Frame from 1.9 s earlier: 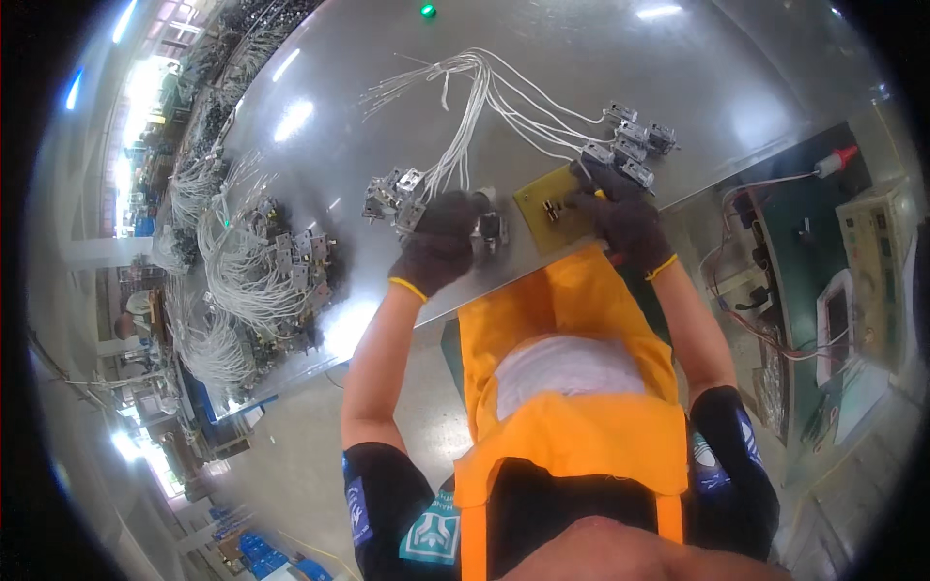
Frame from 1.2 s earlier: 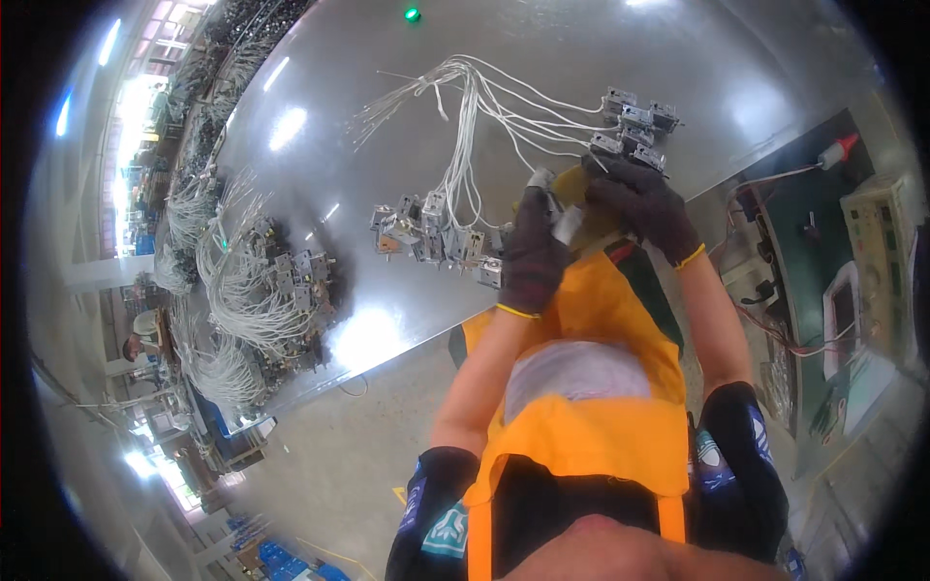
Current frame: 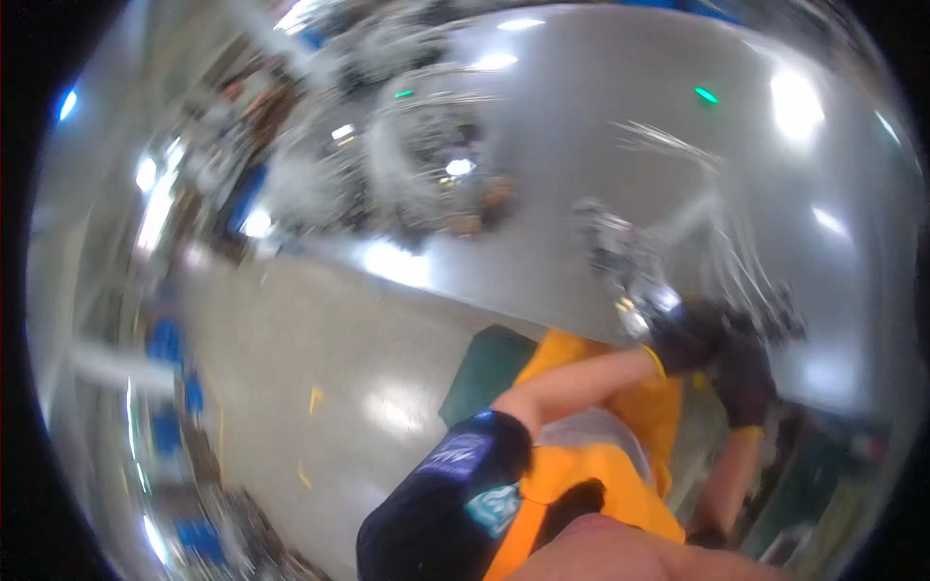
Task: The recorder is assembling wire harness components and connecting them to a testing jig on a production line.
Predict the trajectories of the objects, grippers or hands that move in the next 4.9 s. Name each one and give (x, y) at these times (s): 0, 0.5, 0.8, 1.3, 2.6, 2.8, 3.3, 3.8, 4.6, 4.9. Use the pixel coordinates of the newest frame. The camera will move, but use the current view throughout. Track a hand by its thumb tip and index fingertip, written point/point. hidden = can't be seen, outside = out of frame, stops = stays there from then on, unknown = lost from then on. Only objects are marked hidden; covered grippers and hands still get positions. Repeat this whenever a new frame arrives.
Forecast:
bundle of white-wired metal thermostats: (705, 240) (685, 223) (682, 221) (691, 222) (709, 230) (705, 226) (715, 223) (698, 211) (694, 222) (705, 217)
left hand: (724, 329)/(726, 307) (720, 348)/(738, 295) (659, 302)/(677, 283) (703, 313)/(698, 275) (704, 336)/(716, 310) (710, 334)/(719, 310) (662, 247)/(675, 196) (641, 218)/(663, 194) (705, 286)/(699, 251) (680, 315)/(686, 281)
right hand: (717, 353)/(718, 331) (716, 341)/(722, 318) (703, 307)/(721, 278) (692, 319)/(701, 285) (712, 348)/(716, 345) (709, 348)/(712, 336) (664, 356)/(666, 342) (649, 267)/(676, 236) (698, 294)/(695, 269) (735, 289)/(732, 277)

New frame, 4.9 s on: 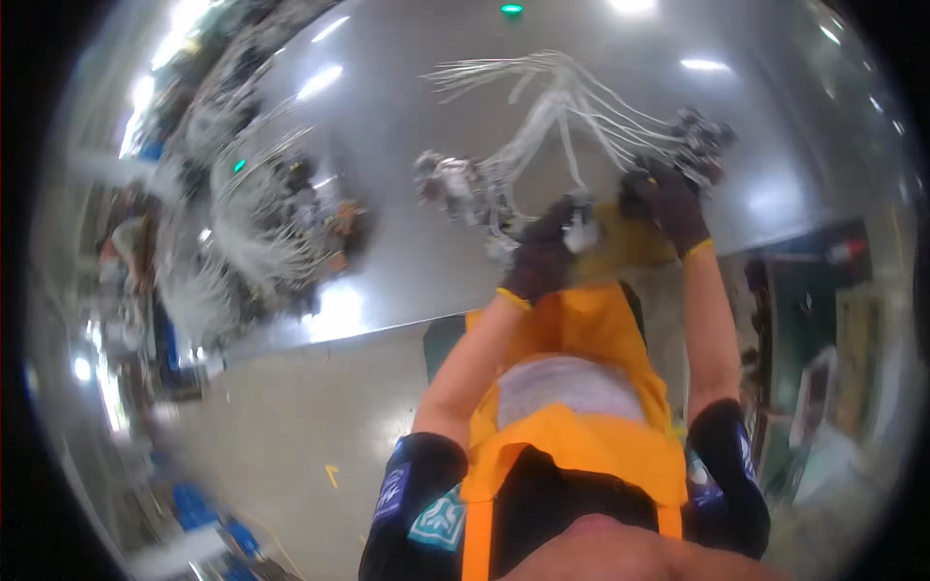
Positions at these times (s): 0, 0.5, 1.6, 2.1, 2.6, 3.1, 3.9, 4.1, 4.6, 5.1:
bundle of white-wired metal thermostats: (567, 128) (580, 144) (583, 139) (568, 131) (573, 137) (593, 142) (588, 137) (599, 140) stops
yellow test jig board with metal pins: (622, 237) (668, 237) (668, 237) (668, 237) (623, 235) (672, 238) (672, 238) (672, 238) (663, 231) (652, 240)
small yellow-handled screwdriver: hidden (639, 236) (583, 259) hidden hidden hidden hidden (582, 243) (619, 225) (636, 221)
left hand: (588, 235)/(578, 199) (627, 247)/(615, 203) (556, 246)/(563, 210) (590, 252)/(583, 208) (624, 248)/(609, 211) (632, 254)/(626, 218) (555, 274)/(577, 244) (558, 266)/(557, 217) (568, 229)/(543, 191) (612, 243)/(602, 201)
right hand: (635, 182)/(628, 172) (641, 254)/(633, 220) (581, 279)/(582, 259) (585, 233)/(582, 225) (640, 236)/(637, 210) (632, 258)/(631, 237) (595, 268)/(592, 255) (571, 248)/(568, 231) (600, 231)/(597, 220) (640, 253)/(633, 222)

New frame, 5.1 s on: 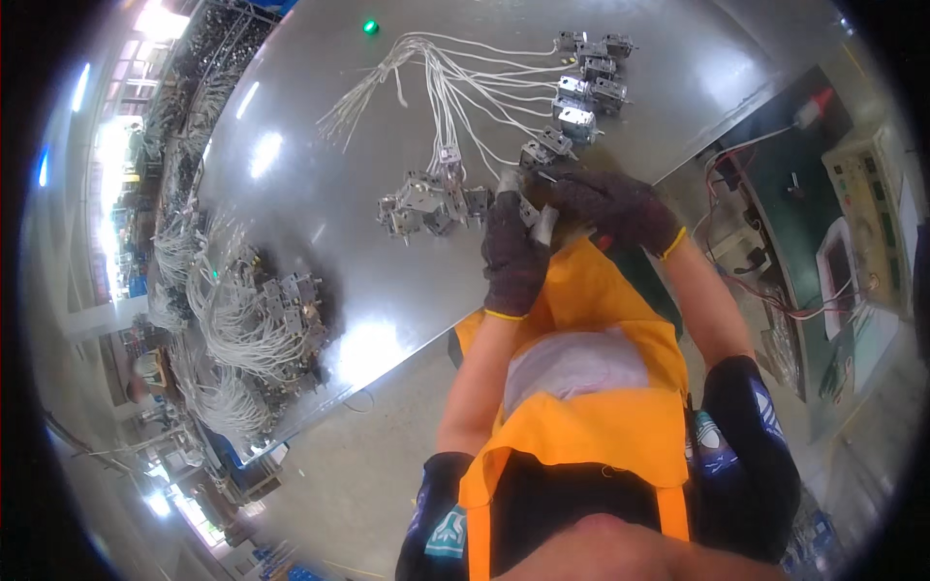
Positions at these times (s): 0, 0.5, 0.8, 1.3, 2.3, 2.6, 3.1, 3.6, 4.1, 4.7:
yellow test jig board with metal pins: (570, 196) (580, 178) (580, 178) (580, 178) (580, 178) (539, 213) (551, 198) (572, 172) (572, 172) (545, 214)
small yellow-handled screwdriver: (552, 180) hidden hidden hidden (526, 233) (570, 177) (570, 163) hidden hidden (547, 181)
left hand: (543, 211)/(512, 175) (562, 209)/(525, 167) (567, 220)/(541, 178) (570, 206)/(537, 160) (494, 183)/(463, 145) (514, 191)/(490, 155) (537, 210)/(504, 174) (565, 213)/(535, 170) (555, 211)/(534, 171) (464, 187)/(423, 149)
right hand: (572, 211)/(550, 183) (572, 220)/(558, 192) (568, 223)/(569, 210) (565, 218)/(568, 208) (516, 247)/(504, 211) (557, 189)/(547, 168) (582, 180)/(564, 156) (568, 220)/(563, 199) (573, 226)/(564, 208) (537, 202)/(524, 175)

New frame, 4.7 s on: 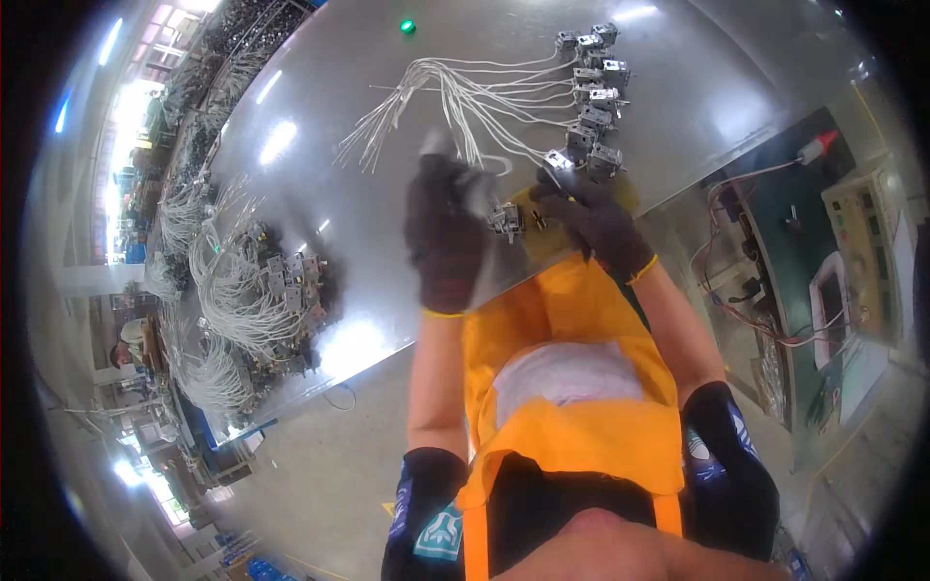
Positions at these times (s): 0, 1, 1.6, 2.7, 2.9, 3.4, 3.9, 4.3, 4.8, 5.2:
bundle of white-wired metal thermostats: (491, 113) (477, 117) (476, 123) (469, 120) (474, 118) (478, 119) (488, 121) (493, 120) (487, 120) (482, 117)
yellow test jig board with metal pins: (555, 221) (558, 212) (589, 192) (589, 192) (589, 192) (544, 218) (559, 211) (568, 201) (584, 186) (584, 186)
small yellow-handled screwdriver: (561, 189) (578, 175) hidden (508, 206) (515, 169) (572, 171) (591, 174) (577, 178) (573, 189) (569, 198)
left hand: (484, 183)/(451, 142) (530, 220)/(506, 188) (565, 215)/(544, 185) (477, 210)/(464, 177) (469, 221)/(459, 191) (457, 240)/(447, 206) (535, 215)/(516, 175) (555, 218)/(526, 178) (573, 221)/(550, 178) (565, 211)/(554, 193)
right hand: (549, 207)/(539, 181) (575, 191)/(555, 165) (585, 231)/(571, 205) (496, 210)/(496, 175) (509, 177)/(513, 142) (550, 177)/(547, 154) (577, 185)/(571, 155) (586, 204)/(574, 181) (583, 227)/(580, 215) (583, 228)/(582, 220)

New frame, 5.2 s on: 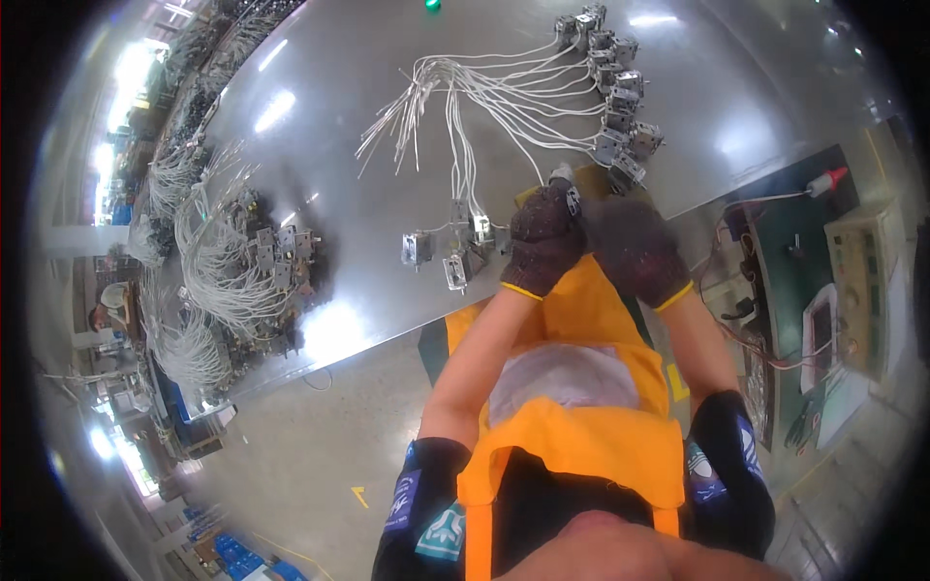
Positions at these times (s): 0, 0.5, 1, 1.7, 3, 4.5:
yellow test jig board with metal pins: (599, 186) (561, 210) (602, 196) (561, 212) (609, 185) (583, 212)
small yellow-handled screwdriver: (588, 196) (583, 208) (531, 218) (591, 195) hidden (599, 169)
left hand: (578, 208)/(570, 189) (491, 253)/(484, 227) (521, 265)/(507, 213) (534, 218)/(521, 181) (579, 215)/(573, 182) (560, 211)/(540, 176)
right hand: (597, 228)/(595, 219) (555, 222)/(559, 171) (521, 241)/(515, 201) (577, 197)/(570, 173) (590, 231)/(587, 207) (593, 184)/(584, 160)

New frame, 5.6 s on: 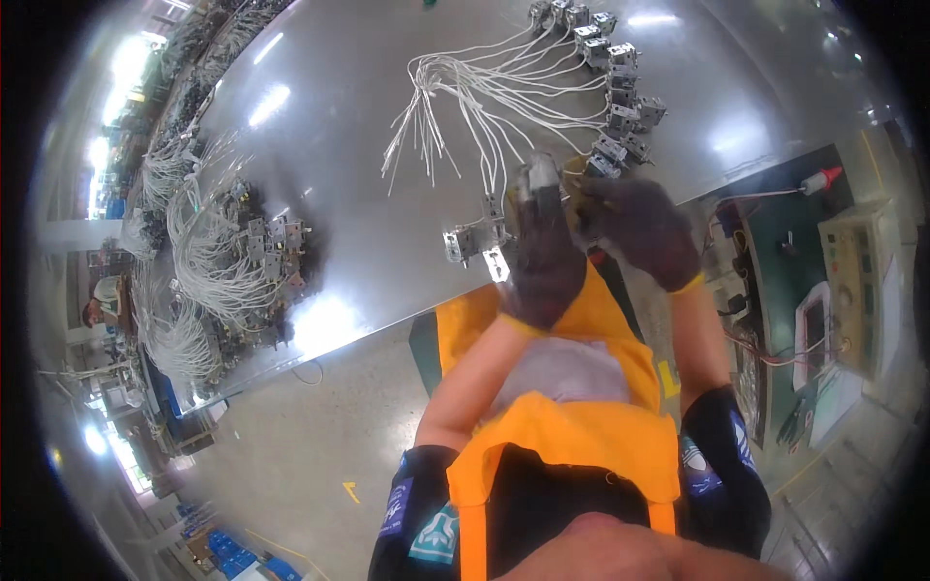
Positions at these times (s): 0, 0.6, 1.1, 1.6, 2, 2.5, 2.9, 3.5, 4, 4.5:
bundle of white-wired metal thermostats: (509, 96) (514, 98) (518, 90) (516, 86) (509, 82) (503, 76) (510, 74) (508, 77) (516, 96) (513, 95)
yellow test jig board with metal pins: (584, 189) (584, 189) (584, 189) (585, 204) (591, 195) (607, 180) (607, 180) (607, 180) (580, 205) (598, 177)
small yellow-handled screwdriver: hidden (561, 215) (579, 196) (597, 175) (584, 168) (575, 184) (568, 196) (558, 213) (608, 176) hidden
left hand: (576, 213)/(564, 165) (467, 214)/(453, 179) (569, 214)/(545, 172) (548, 222)/(537, 180) (566, 206)/(546, 162) (577, 209)/(564, 171) (581, 203)/(564, 160) (472, 176)/(463, 139) (553, 203)/(534, 167) (586, 212)/(565, 174)
right hand: (586, 210)/(585, 200) (545, 222)/(544, 188) (554, 213)/(541, 182) (586, 187)/(574, 155) (593, 199)/(583, 164) (592, 221)/(587, 203) (588, 223)/(588, 209) (545, 229)/(537, 197) (599, 184)/(593, 154) (591, 222)/(580, 190)

